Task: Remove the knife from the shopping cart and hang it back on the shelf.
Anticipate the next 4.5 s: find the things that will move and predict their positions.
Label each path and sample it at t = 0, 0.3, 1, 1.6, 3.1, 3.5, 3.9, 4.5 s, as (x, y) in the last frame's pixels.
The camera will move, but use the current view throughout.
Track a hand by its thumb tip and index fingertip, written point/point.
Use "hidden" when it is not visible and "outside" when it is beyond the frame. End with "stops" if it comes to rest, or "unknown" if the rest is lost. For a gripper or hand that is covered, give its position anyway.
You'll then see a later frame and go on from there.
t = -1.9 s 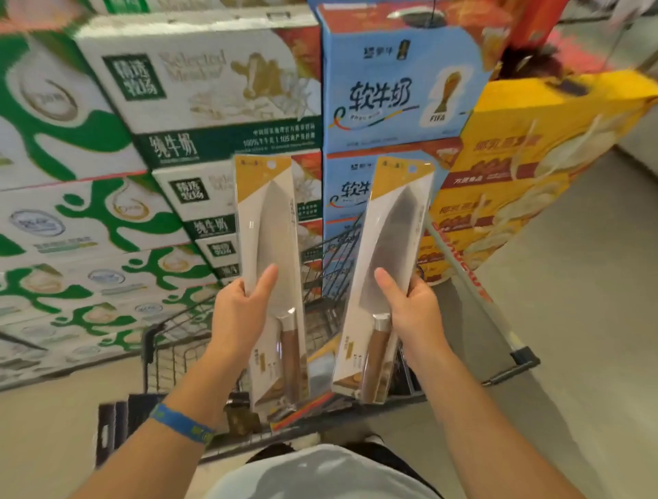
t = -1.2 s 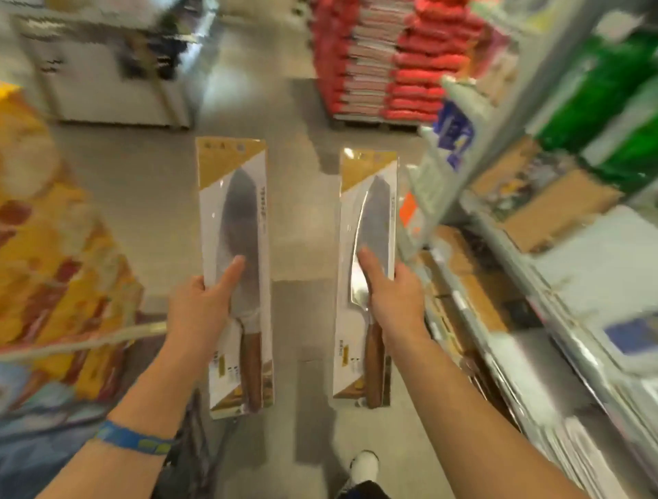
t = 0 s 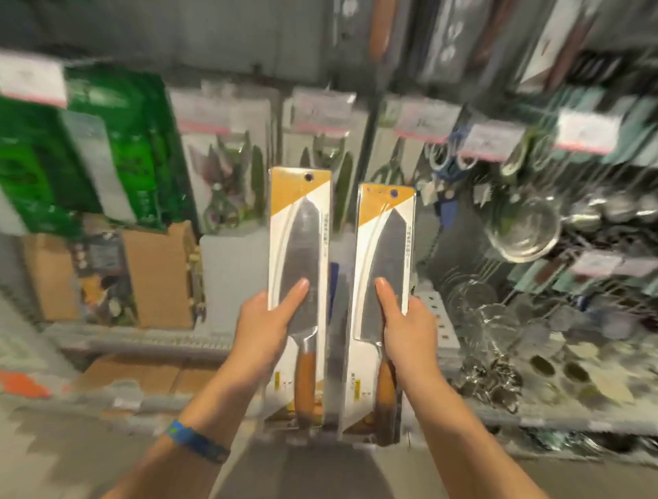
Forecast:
wood-handled knife in white and yellow pack: (298, 298) (377, 89) outside outside outside outside outside outside
wood-handled knife in white and yellow pack: (378, 312) (491, 120) outside outside outside outside outside outside
left hand: (302, 283)/(305, 292) (388, 68)/(377, 97) outside outside outside outside outside outside
right hand: (381, 280)/(377, 304) (520, 58)/(503, 99) outside outside outside outside outside outside

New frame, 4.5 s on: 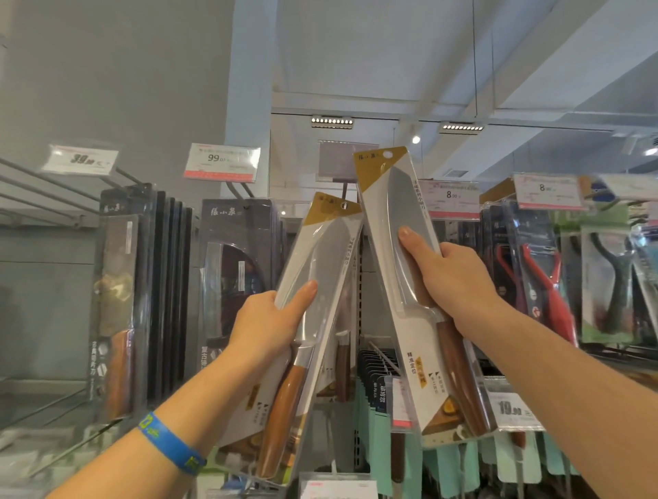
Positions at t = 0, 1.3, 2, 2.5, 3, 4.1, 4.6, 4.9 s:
wood-handled knife in white and yellow pack: (294, 337) (261, 313) (271, 327) (318, 323) stops
wood-handled knife in white and yellow pack: (422, 293) (414, 293) (433, 301) (418, 311) (415, 321) (384, 339) (372, 342) (389, 337)
left hand: (311, 280)/(295, 318) (293, 269)/(271, 292) (301, 268)/(283, 300) (328, 283)/(311, 309) (330, 183)/(299, 170) (338, 145)/(330, 164) (337, 152)/(330, 167) (342, 151)/(330, 171)
right hand: (406, 225)/(410, 261) (399, 226)/(401, 263) (412, 221)/(417, 262) (402, 233)/(405, 271) (404, 244)/(410, 286) (369, 268)/(380, 303) (357, 266)/(366, 305) (374, 266)/(375, 312)

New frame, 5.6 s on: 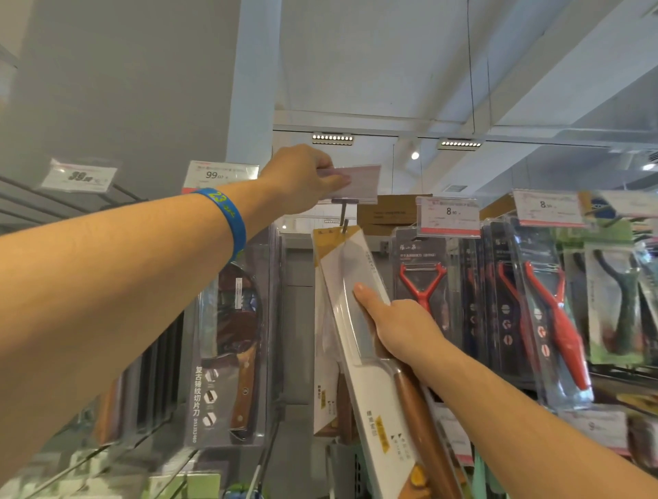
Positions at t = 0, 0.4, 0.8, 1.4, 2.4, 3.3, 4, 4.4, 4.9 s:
wood-handled knife in white and yellow pack: (382, 365) (376, 362) (344, 353) (350, 342) hidden hidden hidden hidden hidden
clear flip-up price tag holder: (350, 182) (349, 184) (349, 188) (349, 208) hidden hidden hidden hidden hidden
left hand: (348, 173)/(330, 188) (350, 174)/(330, 190) (347, 179)/(324, 196) (330, 212)/(334, 205) unknown
right hand: (362, 281)/(371, 328) (359, 287)/(371, 330) (335, 280)/(349, 317) (340, 300)/(359, 324) unknown

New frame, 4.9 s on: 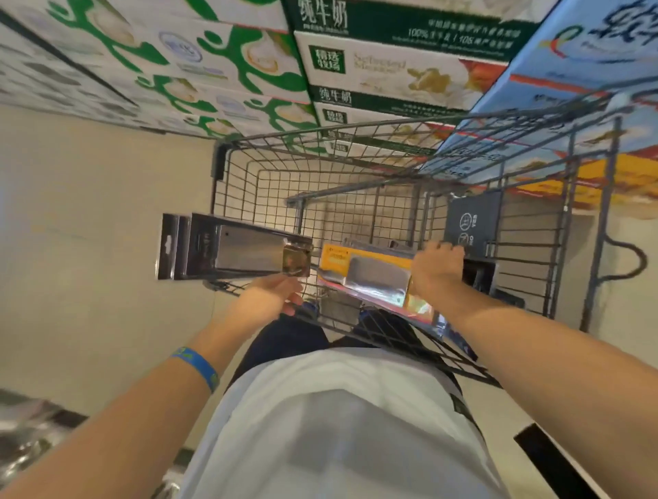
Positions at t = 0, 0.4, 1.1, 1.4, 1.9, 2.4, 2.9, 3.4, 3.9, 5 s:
cleaver in yellow pack: (376, 281) (374, 282) (383, 291) (388, 295) (421, 192) (519, 330) outside outside hidden hidden
cleaver in black pack: hidden hidden hidden hidden (344, 262) (618, 448) outside outside hidden hidden
left hand: (293, 281)/(299, 289) (311, 298)/(320, 307) (337, 284)/(342, 295) (343, 274)/(343, 253) (365, 252)/(368, 213) (534, 379)/(530, 319) unknown
right hand: (426, 271)/(430, 253) (420, 278)/(424, 259) (422, 296)/(413, 297) (419, 296)/(413, 290) (466, 79)/outside (469, 396)/(516, 355) outside unknown

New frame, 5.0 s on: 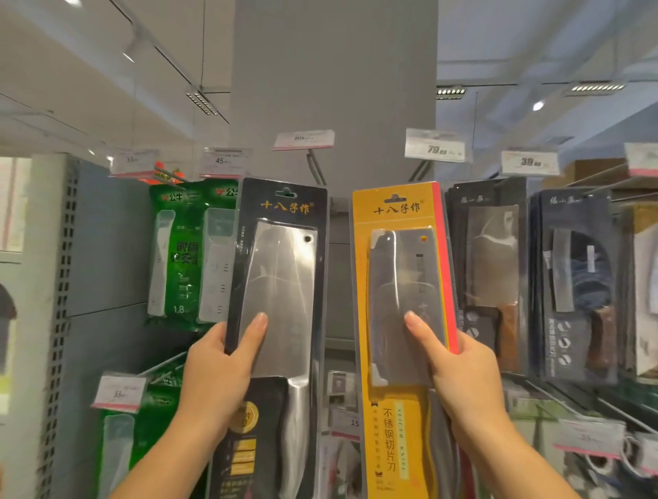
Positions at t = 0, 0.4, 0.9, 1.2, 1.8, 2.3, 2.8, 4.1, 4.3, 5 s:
cleaver in yellow pack: (411, 345) (362, 266) (369, 231) (361, 268) (369, 262) (378, 273) (367, 264) (375, 260) (374, 261) (365, 258)
cleaver in black pack: (272, 345) (236, 309) (230, 286) (245, 298) (212, 271) (218, 280) (241, 307) (231, 276) (225, 273) (217, 272)
clear flip-up price tag holder: (304, 139) (295, 128) (287, 142) (287, 142) (291, 123) (297, 136) (299, 117) (304, 118) (303, 118) (297, 117)
left hand: (260, 321)/(262, 329) (232, 292)/(224, 303) (255, 265)/(258, 276) (253, 286)/(252, 302) (251, 249)/(245, 272) (249, 249)/(251, 264) (250, 288)/(238, 313) (260, 250)/(255, 273) (254, 247)/(256, 269) (251, 240)/(253, 265)
right hand: (410, 318)/(409, 321) (363, 244)/(384, 285) (366, 208)/(383, 241) (362, 247)/(378, 284) (365, 237)/(386, 272) (373, 241)/(388, 266) (361, 237)/(375, 264) (369, 237)/(380, 258) (368, 237)/(379, 257) (360, 233)/(372, 255)

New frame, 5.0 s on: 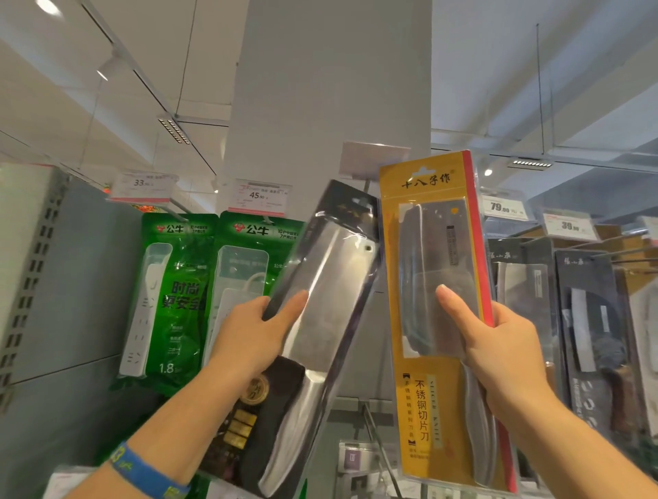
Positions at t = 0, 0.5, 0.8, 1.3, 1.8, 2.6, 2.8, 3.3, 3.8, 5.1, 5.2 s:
cleaver in yellow pack: (445, 319) (453, 333) (454, 323) (435, 325) (416, 339) (365, 358) (374, 339) (374, 350) (360, 348) (387, 349) (380, 350)
cleaver in black pack: (300, 337) (312, 332) (326, 350) (345, 343) (318, 342) (318, 342) (318, 342) (318, 342) (318, 342) (318, 342) hidden
clear flip-up price tag holder: (373, 159) (361, 173) (373, 160) (373, 160) (383, 174) (375, 178) (374, 179) (374, 178) (374, 178) (378, 176) (378, 174)
left hand: (303, 290)/(291, 318) (314, 283)/(303, 308) (327, 299)/(312, 317) (336, 316)/(313, 330) (369, 173)/(368, 157) (368, 178)/(358, 186) (369, 179)/(359, 186) (366, 177)/(359, 181) (365, 176)/(358, 182) (373, 173)/(360, 181) (371, 173)/(358, 179)
right hand: (446, 291)/(446, 315) (456, 299)/(465, 336) (459, 293)/(462, 323) (435, 290)/(433, 311) (426, 312)/(420, 339) (369, 354)/(382, 380) (382, 318)/(393, 358) (379, 322)/(386, 357) (367, 317)/(370, 350) (387, 307)/(379, 330) (378, 309)/(373, 335)

